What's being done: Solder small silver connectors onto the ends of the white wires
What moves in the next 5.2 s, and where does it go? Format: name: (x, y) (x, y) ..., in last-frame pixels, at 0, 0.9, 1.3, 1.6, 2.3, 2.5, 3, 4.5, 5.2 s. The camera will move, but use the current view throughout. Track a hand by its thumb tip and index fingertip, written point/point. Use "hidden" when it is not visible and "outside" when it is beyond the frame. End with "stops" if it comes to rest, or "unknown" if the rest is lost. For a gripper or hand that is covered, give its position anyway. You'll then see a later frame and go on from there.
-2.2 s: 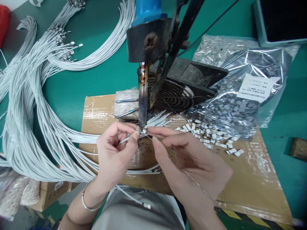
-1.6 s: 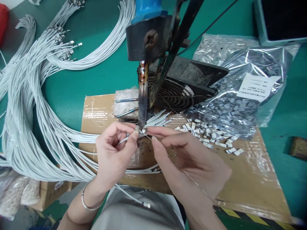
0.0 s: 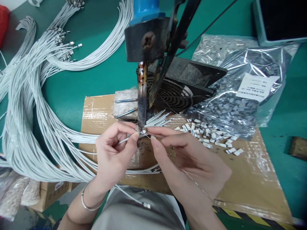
white wire: (123, 141) (123, 140) (123, 140) (123, 140) (122, 141) (123, 141) (126, 148) (131, 155) (137, 172)
white wire: hidden hidden hidden hidden hidden hidden hidden (151, 144) (135, 155)
thin solder wire: (186, 173) (186, 173) (185, 172) (185, 172) (185, 173) (185, 173) (202, 173) (206, 173) (190, 172)
small silver connector: (143, 131) (143, 131) (143, 130) (144, 130) (143, 130) (144, 131) (146, 138) hidden (146, 172)
left hand: (140, 131)/(139, 138) (140, 132)/(138, 137) (138, 131)/(137, 136) (138, 131)/(137, 136) (138, 131)/(137, 136) (141, 132)/(138, 136) (142, 139)/(140, 145) (127, 156)/(135, 156) (137, 173)/(144, 177)
right hand: (152, 141)/(155, 149) (152, 141)/(154, 149) (151, 141)/(154, 148) (151, 141)/(153, 147) (153, 141)/(156, 149) (152, 141)/(154, 147) (170, 137)/(172, 143) (176, 135)/(170, 136) (155, 146)/(153, 146)

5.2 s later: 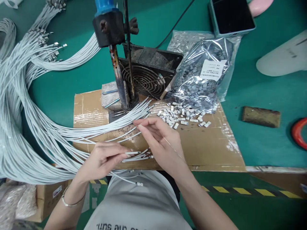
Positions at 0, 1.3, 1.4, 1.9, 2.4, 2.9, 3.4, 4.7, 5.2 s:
white wire: (128, 153) (138, 154) (138, 154) hidden hidden hidden hidden hidden hidden
white wire: (126, 139) (141, 136) (141, 144) (136, 146) (139, 146) (142, 148) (143, 150) (135, 164) (132, 153)
thin solder wire: (169, 143) (222, 152) (220, 152) (186, 157) (183, 160) (186, 158) (185, 158) (195, 167) (188, 164)
small silver connector: (136, 153) (153, 144) (153, 144) hidden hidden hidden hidden hidden hidden
small silver connector: hidden hidden hidden (151, 144) (145, 146) (149, 151) (150, 154) (152, 174) (150, 150)
left hand: (128, 154)/(135, 157) (127, 140)/(132, 142) (128, 149)/(135, 149) (144, 144)/(140, 151) (145, 143)/(140, 154) (145, 145)/(146, 156) (146, 148)/(146, 159) (153, 170)/(147, 174) (145, 148)/(144, 151)
right hand: (141, 127)/(140, 128) (182, 130)/(187, 130) (182, 130)/(186, 131) (153, 142)/(150, 144) (147, 144)/(141, 143) (148, 146)/(145, 147) (148, 148)/(147, 151) (152, 167)/(154, 178) (150, 149)/(148, 148)

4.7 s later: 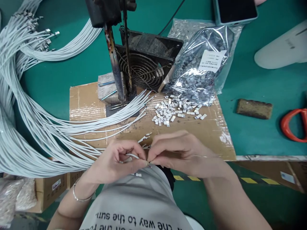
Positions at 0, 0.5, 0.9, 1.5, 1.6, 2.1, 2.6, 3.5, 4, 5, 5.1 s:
white wire: (132, 155) (128, 144) (132, 149) (129, 142) (128, 141) (122, 137) (121, 136) (123, 136) (115, 129) stops
thin solder wire: (189, 155) (182, 153) (179, 155) (171, 155) (171, 153) (173, 145) (172, 147) (165, 158) (169, 137) (162, 131) (163, 132)
small silver connector: (148, 163) (146, 141) (146, 141) (144, 138) (143, 138) (140, 129) (140, 130) (139, 133) (138, 124) (131, 122) (131, 122)
left hand: (149, 160)/(144, 164) (142, 139)/(140, 142) (141, 141)/(141, 143) (142, 134)/(139, 139) (141, 133)/(138, 138) (137, 131)/(132, 134) (137, 130)/(132, 133) (136, 130)/(133, 133) (128, 124)/(124, 128) stops
right hand: (148, 157)/(150, 167) (146, 140)/(144, 139) (147, 139)/(146, 144) (144, 137)/(141, 140) (145, 135)/(140, 139) (146, 130)/(141, 131) (144, 131)/(139, 133) (146, 134)/(138, 136) (141, 122)/(139, 123) (134, 118)/(130, 122) (134, 118)/(130, 122)

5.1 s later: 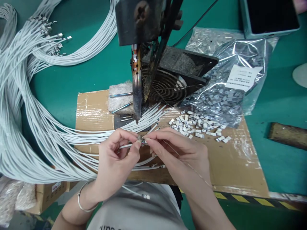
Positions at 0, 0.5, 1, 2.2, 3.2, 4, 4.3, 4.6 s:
white wire: (126, 146) (123, 142) (121, 136) (120, 131) stops
thin solder wire: (185, 162) (186, 166) (180, 169) (181, 159) stops
small silver connector: (143, 141) (142, 135) (140, 128) (140, 122) stops
left hand: (138, 141)/(137, 145) (136, 138)/(134, 140) (136, 130)/(133, 133) (134, 123)/(132, 127) (134, 124)/(131, 127) (136, 125)/(132, 129) stops
right hand: (147, 137)/(143, 143) (170, 138)/(164, 146) (150, 141)/(153, 148) (150, 132)/(152, 141) stops

